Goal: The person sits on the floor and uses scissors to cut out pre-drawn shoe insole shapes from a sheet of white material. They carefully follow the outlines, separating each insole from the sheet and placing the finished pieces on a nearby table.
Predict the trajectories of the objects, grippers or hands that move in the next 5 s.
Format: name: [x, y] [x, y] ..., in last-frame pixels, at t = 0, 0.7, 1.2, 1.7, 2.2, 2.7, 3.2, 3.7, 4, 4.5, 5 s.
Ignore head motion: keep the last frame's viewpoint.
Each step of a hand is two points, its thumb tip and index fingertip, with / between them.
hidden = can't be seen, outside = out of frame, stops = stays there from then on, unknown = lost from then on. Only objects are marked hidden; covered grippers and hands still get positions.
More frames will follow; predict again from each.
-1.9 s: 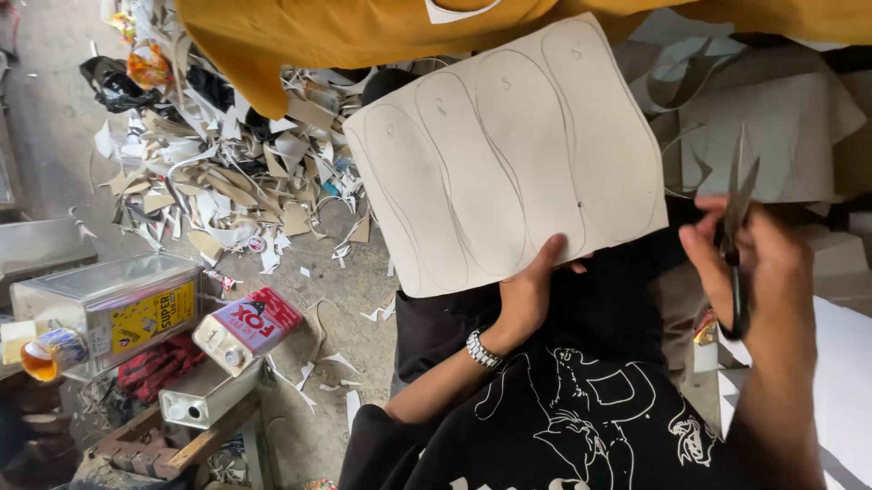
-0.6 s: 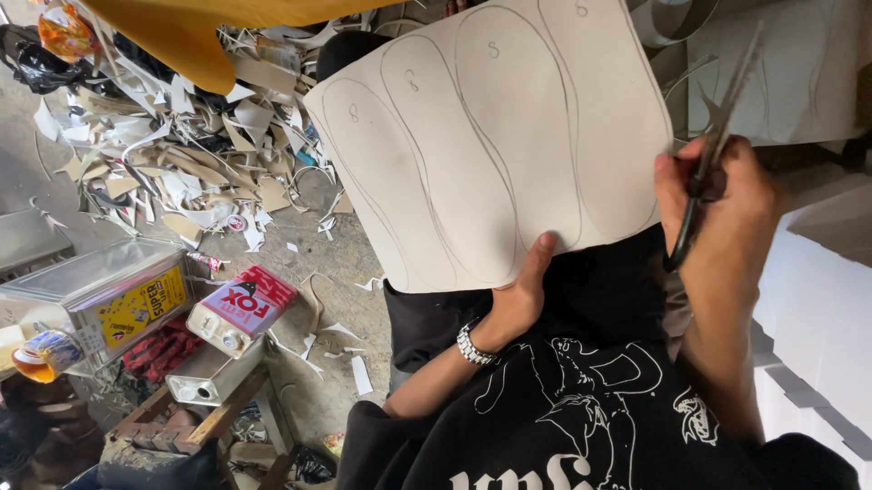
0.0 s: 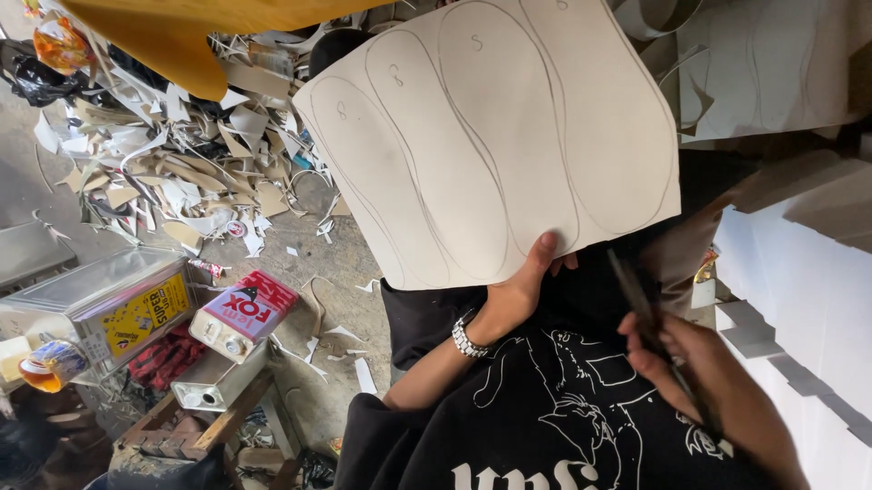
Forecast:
black-handled scissors: [654, 333] [612, 309] [610, 303] [613, 285] [611, 271] [608, 266] [602, 264] [596, 260] [593, 254] [591, 246] [591, 237]
left hand: [547, 232]/[569, 273] [568, 236]/[568, 285] [571, 231]/[568, 287] [571, 238]/[583, 273] [571, 236]/[572, 282] [570, 237]/[571, 282] [564, 239]/[578, 249] [558, 239]/[574, 250] [556, 242]/[569, 246] [551, 243]/[588, 255] [561, 249]/[568, 220]
right hand: [631, 365]/[620, 338] [592, 316]/[588, 304] [584, 312]/[591, 309] [584, 303]/[596, 295] [583, 293]/[592, 279] [578, 280]/[581, 274] [573, 276]/[576, 269] [564, 269]/[574, 271] [558, 256]/[573, 267] [559, 242]/[572, 260] [562, 232]/[576, 253]

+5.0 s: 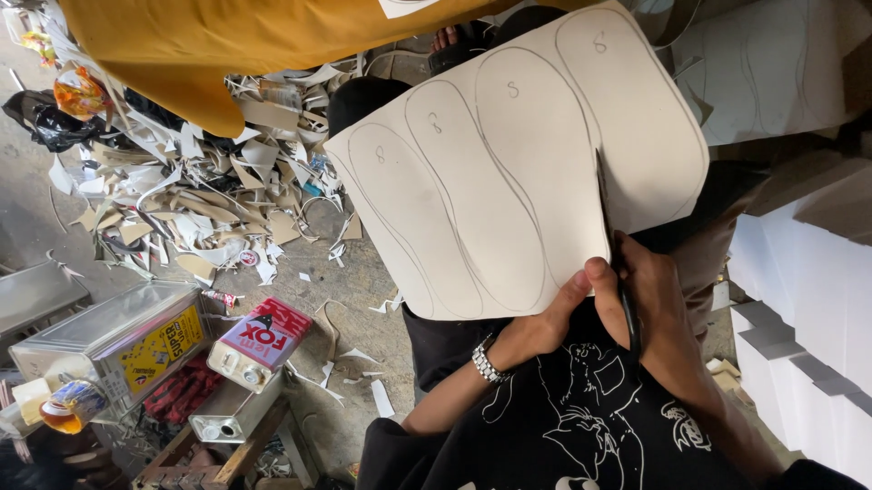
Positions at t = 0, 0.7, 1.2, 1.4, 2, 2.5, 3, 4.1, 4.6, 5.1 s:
black-handled scissors: [616, 255] [624, 237] [631, 215] [635, 204] [636, 183] [640, 179] [638, 171] [616, 135] [609, 116] [639, 147]
white sheet with drawn insole outlines: [515, 174] [522, 178] [526, 180] [524, 177] [506, 179] [456, 194] stops
white insole piece: hidden hidden hidden hidden hidden hidden [650, 62] [637, 41] [641, 26] outside
left hand: [589, 269]/[590, 239] [587, 284]/[591, 234] [591, 285]/[602, 247] [591, 284]/[604, 258] [581, 284]/[596, 247] [571, 46]/outside outside outside outside outside
right hand: [588, 251]/[601, 270] [598, 246]/[612, 251] [594, 229]/[629, 237] [599, 217]/[636, 233] [588, 198]/[641, 206] [593, 198]/[641, 192] [595, 191]/[632, 200] [565, 165]/[638, 168] [553, 143]/[629, 153] [594, 186]/[620, 165]

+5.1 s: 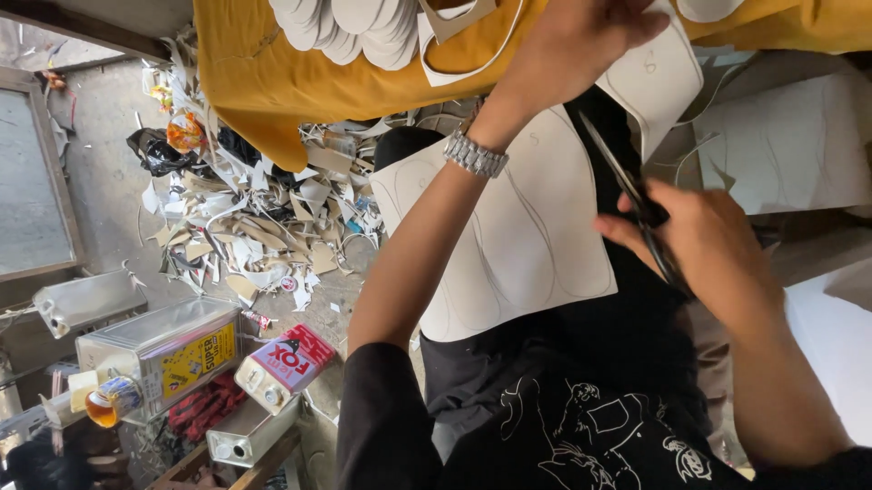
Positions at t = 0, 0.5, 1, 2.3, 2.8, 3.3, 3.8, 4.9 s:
black-handled scissors: [636, 197] [699, 277] [626, 295] [613, 307] [618, 309] [624, 310] [628, 304] [629, 288]
white insole piece: [657, 82] [621, 284] [529, 299] [526, 289] [526, 302] [528, 316] [517, 317] [506, 269]
left hand: [658, 22]/[624, 26] [655, 258]/[644, 226] [531, 277]/[522, 295] [527, 279]/[535, 274] [541, 290]/[548, 295] [542, 310]/[547, 304] [539, 312]/[534, 310] [451, 277]/[494, 248]
right hand: [597, 227]/[622, 213] [630, 290]/[688, 304] [607, 328]/[594, 276] [568, 349]/[607, 305] [571, 358]/[616, 312] [587, 367]/[621, 299] [593, 365]/[615, 285] [582, 316]/[610, 285]

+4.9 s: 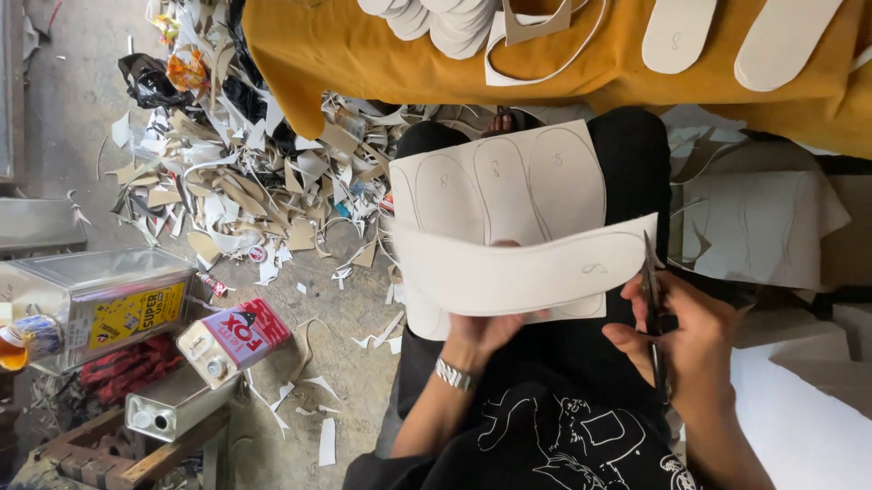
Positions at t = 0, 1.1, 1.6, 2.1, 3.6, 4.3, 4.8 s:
black-handled scissors: [654, 310] [639, 319] [640, 325] [648, 325] [648, 333] [641, 335] [629, 335]
white insole piece: [525, 272] [519, 275] [512, 262] [512, 233] [517, 221] [540, 229] [516, 224]
left hand: [469, 269]/[515, 250] [601, 302]/[606, 293] [590, 308]/[607, 287] [580, 285]/[582, 262] [571, 281]/[552, 314] [553, 295]/[528, 309] [551, 269]/[535, 318]
right hand: [607, 328]/[631, 305] [593, 353]/[621, 323] [596, 366]/[619, 318] [605, 365]/[628, 321] [594, 368]/[648, 336] [589, 366]/[634, 333] [578, 363]/[620, 320]

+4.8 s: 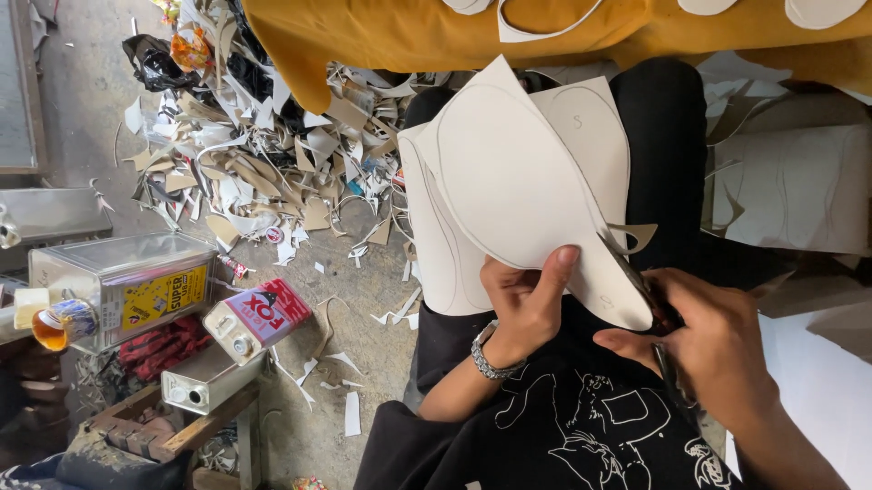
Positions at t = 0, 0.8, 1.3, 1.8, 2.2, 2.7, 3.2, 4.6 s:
black-handled scissors: [654, 310] [646, 301] [648, 296] [655, 295] [659, 292] [660, 291] [677, 305] [679, 302]
white insole piece: [531, 197] [543, 194] [549, 196] [569, 196] [571, 201] [581, 195] [587, 217] [596, 253]
left hand: [569, 243]/[553, 295] [593, 252]/[566, 296] [600, 259]/[594, 269] [610, 264]/[608, 256] [612, 267]/[607, 260] [594, 226]/[583, 248] [613, 239]/[565, 282] [610, 270]/[554, 306]
right hand: [599, 341]/[644, 295] [596, 336]/[632, 290] [599, 337]/[645, 315] [610, 335]/[651, 309] [609, 323]/[652, 290] [611, 327]/[656, 302] [617, 324]/[665, 293] [622, 332]/[674, 313]

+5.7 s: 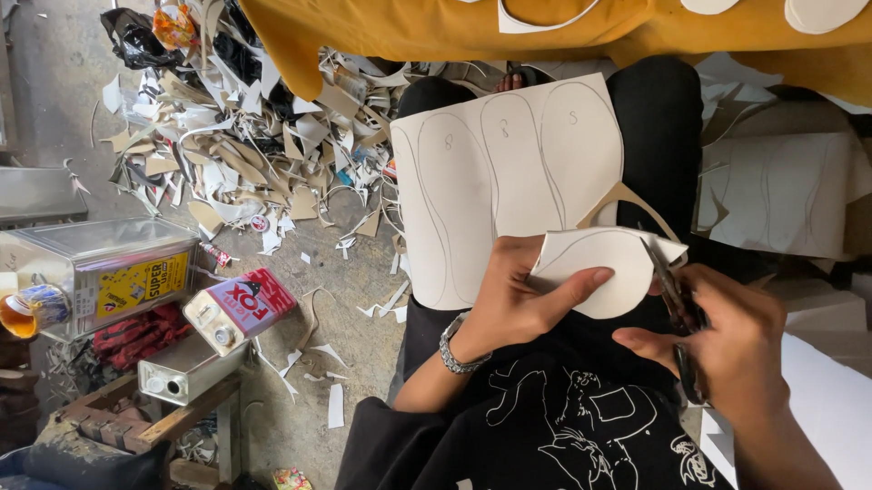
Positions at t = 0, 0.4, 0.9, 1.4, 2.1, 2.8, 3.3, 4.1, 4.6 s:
black-handled scissors: [677, 302] [682, 308] [689, 303] [695, 307] [648, 298] [661, 309] stops
white insole piece: [599, 269] [599, 279] [585, 286] [574, 289] [527, 249] [519, 251] [522, 236] [524, 219] [520, 222]
left hand: [607, 272]/[578, 291] [603, 286]/[554, 298] [594, 291]/[526, 284] [555, 306]/[537, 300] [605, 254]/[616, 286] [592, 286]/[603, 272] [594, 286]/[579, 300] [597, 290]/[603, 256] [591, 267]/[582, 253]
right hand: [617, 335]/[661, 298] [622, 344]/[667, 294] [626, 345]/[702, 324] [639, 343]/[702, 315] [603, 323]/[628, 288] [609, 337]/[641, 302] [606, 340]/[647, 304] [609, 338]/[650, 283] [604, 338]/[653, 303]

